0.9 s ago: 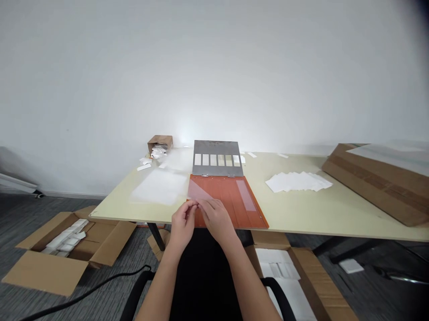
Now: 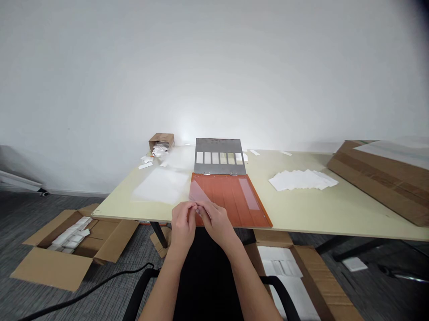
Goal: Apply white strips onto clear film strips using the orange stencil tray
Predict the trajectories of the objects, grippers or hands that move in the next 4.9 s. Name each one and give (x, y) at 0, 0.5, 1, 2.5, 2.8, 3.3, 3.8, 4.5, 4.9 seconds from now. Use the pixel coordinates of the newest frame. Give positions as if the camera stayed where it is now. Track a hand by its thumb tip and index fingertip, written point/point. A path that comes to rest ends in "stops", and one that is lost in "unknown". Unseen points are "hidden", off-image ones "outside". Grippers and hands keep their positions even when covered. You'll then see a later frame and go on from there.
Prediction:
translucent film backing sheet: (199, 197) (199, 199) (200, 201) (202, 201) (201, 201) (203, 203) (205, 207) (206, 209) (205, 214)
left hand: (193, 207)/(197, 207) (194, 210)/(197, 208) (196, 210)/(200, 209) (198, 213)/(203, 212) (197, 214)/(202, 213) (194, 215)/(198, 222) (190, 221)/(196, 214) (190, 222)/(197, 215) (194, 235)/(200, 228)
right hand: (201, 208)/(194, 205) (201, 210)/(195, 210) (204, 210)/(198, 213) (207, 208)/(203, 214) (204, 212)/(202, 212) (204, 216)/(203, 221) (201, 232)/(199, 237) (210, 224)/(207, 229) (226, 209)/(223, 213)

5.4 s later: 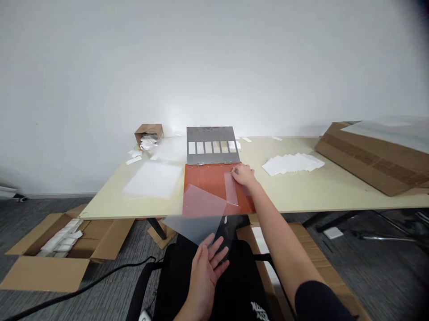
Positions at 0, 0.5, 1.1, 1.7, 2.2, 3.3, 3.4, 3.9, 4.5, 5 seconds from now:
translucent film backing sheet: (199, 217) (201, 218) (202, 217) (202, 215) (200, 211) (196, 212) (196, 213) (191, 219) (198, 233) (197, 232)
clear film strip: hidden hidden hidden hidden hidden hidden hidden hidden (221, 192) (223, 183)
left hand: (204, 242)/(211, 235) (205, 246)/(212, 239) (208, 245)/(207, 236) (212, 246)/(208, 232) (205, 244)/(211, 244) (208, 247)/(208, 232) (187, 233)/(204, 229) (187, 232)/(193, 225) (199, 250)/(210, 237) (196, 249)/(208, 239)
right hand: (231, 172)/(234, 173) (234, 166)/(233, 168) (229, 170)/(229, 170) (221, 173)/(219, 172) (199, 243)/(202, 235) (200, 231)/(200, 235) (200, 237)/(200, 242) (201, 233)/(199, 238) (223, 173)/(224, 178) (223, 166)/(226, 166)

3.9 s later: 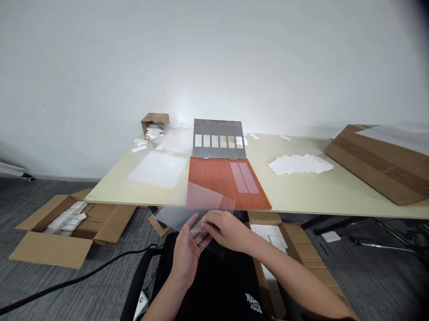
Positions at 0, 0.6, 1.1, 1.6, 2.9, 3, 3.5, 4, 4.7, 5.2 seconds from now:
translucent film backing sheet: (194, 210) (200, 224) (200, 222) (200, 220) (196, 214) (195, 215) (193, 209) stops
clear film strip: hidden (226, 186) (227, 178) stops
left hand: (190, 222)/(196, 216) (201, 240)/(212, 229) (199, 239)/(210, 230) (215, 245)/(204, 224) (209, 235)/(201, 219) (208, 235)/(201, 219) (206, 235)/(207, 240) (205, 236)/(206, 247) (203, 237)/(205, 249) (203, 237)/(208, 249)
right hand: (204, 225)/(202, 229) (228, 168)/(229, 173) (228, 161)/(231, 161) (227, 170)/(227, 169) (225, 168)/(224, 166) (218, 173)/(216, 169) (189, 240)/(191, 235) (191, 233)/(194, 236) (192, 234)/(192, 236) (193, 230)/(192, 234)

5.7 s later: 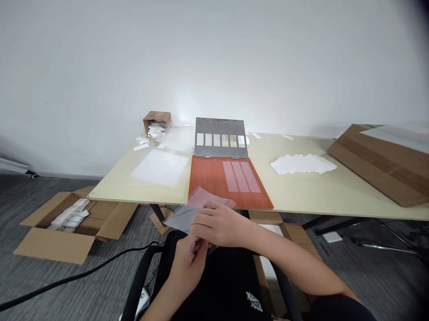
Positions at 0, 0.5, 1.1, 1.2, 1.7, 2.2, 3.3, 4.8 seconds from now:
left hand: (205, 236)/(210, 247) (204, 238)/(209, 249) (199, 236)/(205, 249) (199, 235)/(204, 249) (202, 237)/(206, 250) (203, 243)/(203, 254) (205, 241)/(207, 252) (205, 244)/(209, 252)
right hand: (196, 228)/(197, 233) (197, 230)/(196, 233) (194, 232)/(192, 234) (195, 231)/(192, 234) (195, 235)/(193, 232) (199, 237)/(206, 240) (202, 236)/(204, 236) (207, 235)/(210, 243)

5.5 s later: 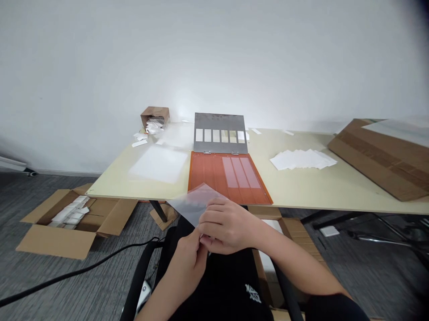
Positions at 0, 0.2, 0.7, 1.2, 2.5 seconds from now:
translucent film backing sheet: (196, 206) (197, 206) (192, 206) (192, 212) (191, 220)
left hand: (205, 238)/(206, 250) (204, 238)/(207, 249) (217, 241)/(217, 228) (188, 218)/(199, 209) (185, 231)/(197, 219)
right hand: (202, 234)/(203, 234) (202, 232)/(206, 234) (207, 221)/(207, 225) (206, 232)/(205, 235) (223, 154)/(222, 154)

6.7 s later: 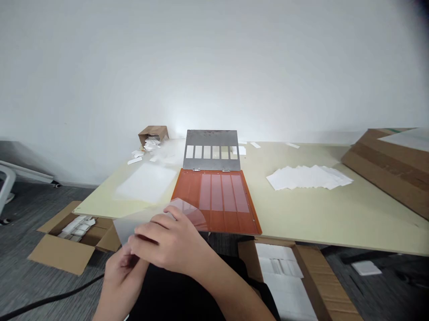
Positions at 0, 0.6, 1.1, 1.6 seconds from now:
translucent film backing sheet: (158, 223) (166, 226) (172, 227) (181, 228)
left hand: (151, 247)/(148, 255) (154, 249)/(149, 264) (160, 248)/(153, 265) (171, 247)/(165, 265)
right hand: (142, 236)/(140, 242) (147, 235)/(146, 246) (150, 239)/(152, 249) (159, 240)/(158, 248)

